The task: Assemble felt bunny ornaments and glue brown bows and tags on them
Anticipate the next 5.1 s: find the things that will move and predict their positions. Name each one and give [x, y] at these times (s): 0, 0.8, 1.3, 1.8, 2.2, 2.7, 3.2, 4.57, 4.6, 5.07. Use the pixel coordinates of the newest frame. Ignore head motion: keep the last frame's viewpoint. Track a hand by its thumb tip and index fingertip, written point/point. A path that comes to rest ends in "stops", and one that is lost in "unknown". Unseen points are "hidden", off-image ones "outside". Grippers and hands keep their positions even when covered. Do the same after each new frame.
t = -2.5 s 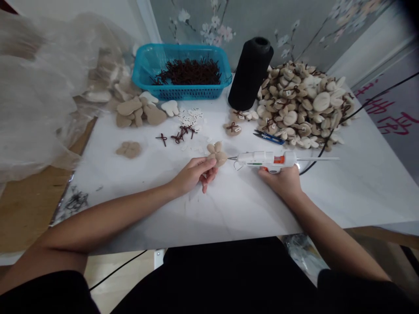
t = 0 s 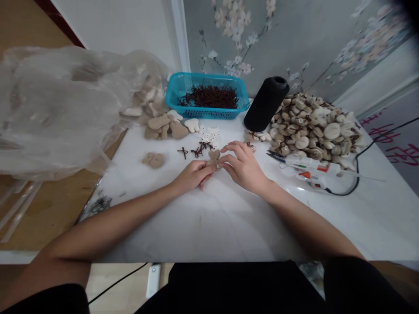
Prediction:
tan felt bunny: [214, 159] [216, 160] [215, 159] [160, 132] [137, 123] [162, 137] [216, 191] stops
small white tag: hidden [219, 167] [221, 163] [162, 131] [140, 121] [182, 165] [215, 198] stops
brown cord bow: [183, 152] [183, 152] [183, 152] [183, 152] [180, 155] [189, 148] [222, 186] [219, 190] stops
left hand: [218, 167]/[211, 176] [218, 168]/[213, 178] [218, 166]/[215, 177] [163, 138]/[175, 151] [140, 130]/[158, 143] [178, 137]/[175, 150] [214, 194]/[199, 194] [214, 194]/[206, 197] [214, 195]/[207, 197] [218, 199]/[202, 200]
right hand: [225, 164]/[220, 164] [222, 165]/[235, 155] [223, 165]/[238, 158] [213, 180]/[216, 178] [182, 151]/[181, 152] [193, 142]/[191, 144] [228, 185]/[224, 188] [221, 189]/[221, 173] [221, 190]/[220, 173] [221, 191]/[222, 170]

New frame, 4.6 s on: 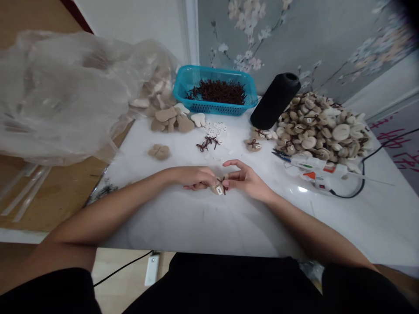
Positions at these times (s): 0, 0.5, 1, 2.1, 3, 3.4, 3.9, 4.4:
white hot glue gun: [322, 169] [322, 169] [322, 169] [316, 167] [295, 176] [294, 176] [294, 175] [299, 178]
tan felt bunny: [219, 186] [220, 185] [229, 173] [261, 149] stops
tan felt bunny: [159, 152] [159, 152] [159, 152] [180, 150] [251, 169] [252, 170] [251, 169] [249, 167]
small white tag: [219, 190] [221, 192] [236, 181] [276, 152] stops
brown cord bow: [223, 183] [224, 185] [239, 173] [276, 147] stops
left hand: [218, 188]/[211, 190] [222, 193]/[206, 193] [235, 178]/[219, 182] [188, 157]/[179, 153] [247, 173]/[242, 171] [247, 173]/[242, 171] [246, 172]/[241, 170] [247, 170]/[241, 169]
right hand: [225, 183]/[225, 167] [225, 185]/[227, 165] [268, 195]/[264, 185] [303, 176]/[319, 183] [282, 183]/[286, 190] [281, 184]/[287, 192] [282, 182]/[290, 193] [285, 185]/[292, 192]

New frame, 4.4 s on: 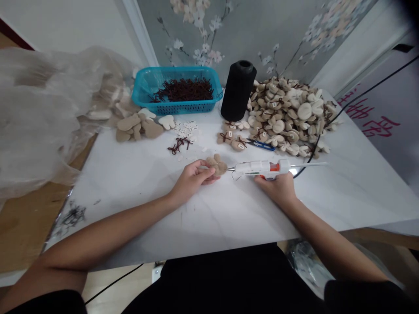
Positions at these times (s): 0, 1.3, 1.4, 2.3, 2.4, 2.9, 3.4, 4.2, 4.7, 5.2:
white hot glue gun: [267, 167] [278, 159] [289, 154] stops
tan felt bunny: [217, 166] [221, 177] [224, 182] [155, 151] [158, 151] [164, 154] [169, 155] [174, 158] stops
left hand: [217, 169]/[213, 169] [216, 181]/[214, 176] [219, 188]/[217, 182] [157, 156]/[154, 156] [160, 155]/[157, 156] [167, 159]/[164, 159] [172, 158]/[169, 158] [177, 159]/[175, 161] stops
right hand: [260, 175]/[267, 181] [266, 167]/[280, 178] [274, 162]/[286, 169] [191, 145]/[188, 141] [191, 145]/[187, 147] [204, 151]/[201, 149] [203, 151]/[202, 153] [188, 163]/[187, 164] [187, 160]/[199, 148] [187, 166]/[196, 149]

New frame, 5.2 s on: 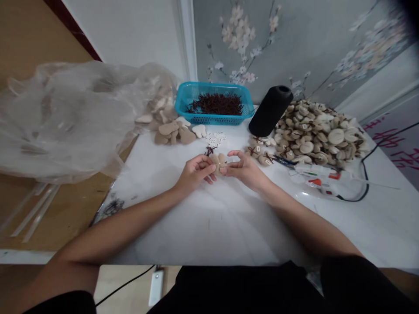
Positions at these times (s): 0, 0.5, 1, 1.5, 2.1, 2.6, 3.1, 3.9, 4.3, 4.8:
tan felt bunny: [219, 164] [198, 152] [197, 151] [213, 163] [219, 169] [222, 173] [227, 185] stops
small white tag: [223, 170] [202, 155] [201, 154] [216, 169] [220, 175] [223, 181] [224, 191] stops
brown cord bow: hidden [210, 153] [208, 158] [243, 186] [244, 183] [242, 184] [241, 182] [231, 188] [231, 189] [229, 186]
left hand: [216, 167]/[212, 167] [194, 154]/[190, 154] [193, 153]/[190, 154] [210, 164]/[206, 165] [216, 169]/[211, 168] [220, 173]/[215, 172] [224, 183]/[223, 184] [225, 185]/[227, 187] stops
right hand: [225, 171]/[230, 156] [214, 152]/[207, 151] [211, 156]/[210, 157] [247, 182]/[248, 186] [247, 182]/[243, 185] [247, 183]/[240, 184] [246, 181]/[243, 183] [236, 186]/[232, 187] stops

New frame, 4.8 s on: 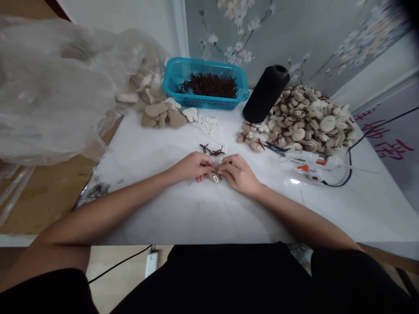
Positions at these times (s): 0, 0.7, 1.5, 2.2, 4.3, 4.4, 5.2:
tan felt bunny: [214, 174] [261, 139] hidden hidden hidden hidden hidden
small white tag: [215, 179] [263, 141] hidden hidden hidden hidden hidden
brown cord bow: [218, 172] [263, 135] hidden hidden hidden hidden hidden
flat tan felt cutout: hidden hidden hidden hidden hidden [152, 102] [238, 186]
left hand: [216, 172]/[215, 173] [259, 133]/[254, 133] [267, 132]/[269, 116] [274, 123]/[279, 108] [156, 106]/[156, 109] [159, 103]/[163, 108] [236, 198]/[242, 192]
right hand: [222, 172]/[219, 173] [347, 185]/[350, 188] [305, 166]/[305, 168] [314, 172]/[313, 171] [257, 183]/[270, 194] [258, 180]/[268, 191] [246, 194]/[240, 191]

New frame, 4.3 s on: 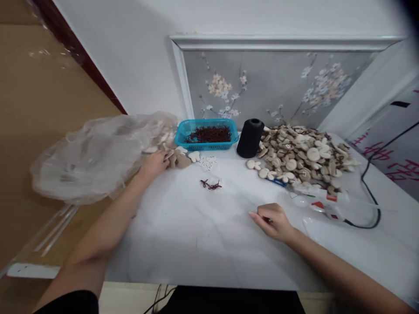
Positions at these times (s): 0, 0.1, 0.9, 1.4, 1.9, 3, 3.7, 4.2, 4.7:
flat tan felt cutout: hidden [170, 154] [238, 219] [233, 218] [231, 216] [234, 215] [249, 194] [234, 205] [233, 213]
left hand: [172, 156]/[173, 157] [174, 154]/[177, 156] [236, 231]/[242, 226] [224, 229]/[231, 221] [233, 151]/[235, 140] [236, 151]/[229, 152] [230, 218]/[225, 224] [237, 231]/[231, 233] [239, 201]/[235, 207]
right hand: [253, 215]/[268, 227] [254, 212]/[267, 224] [245, 227]/[240, 224] [241, 219]/[239, 225] [241, 220]/[239, 225] [243, 219]/[240, 222] [259, 201]/[259, 203] [245, 208]/[242, 211] [244, 217]/[242, 221]

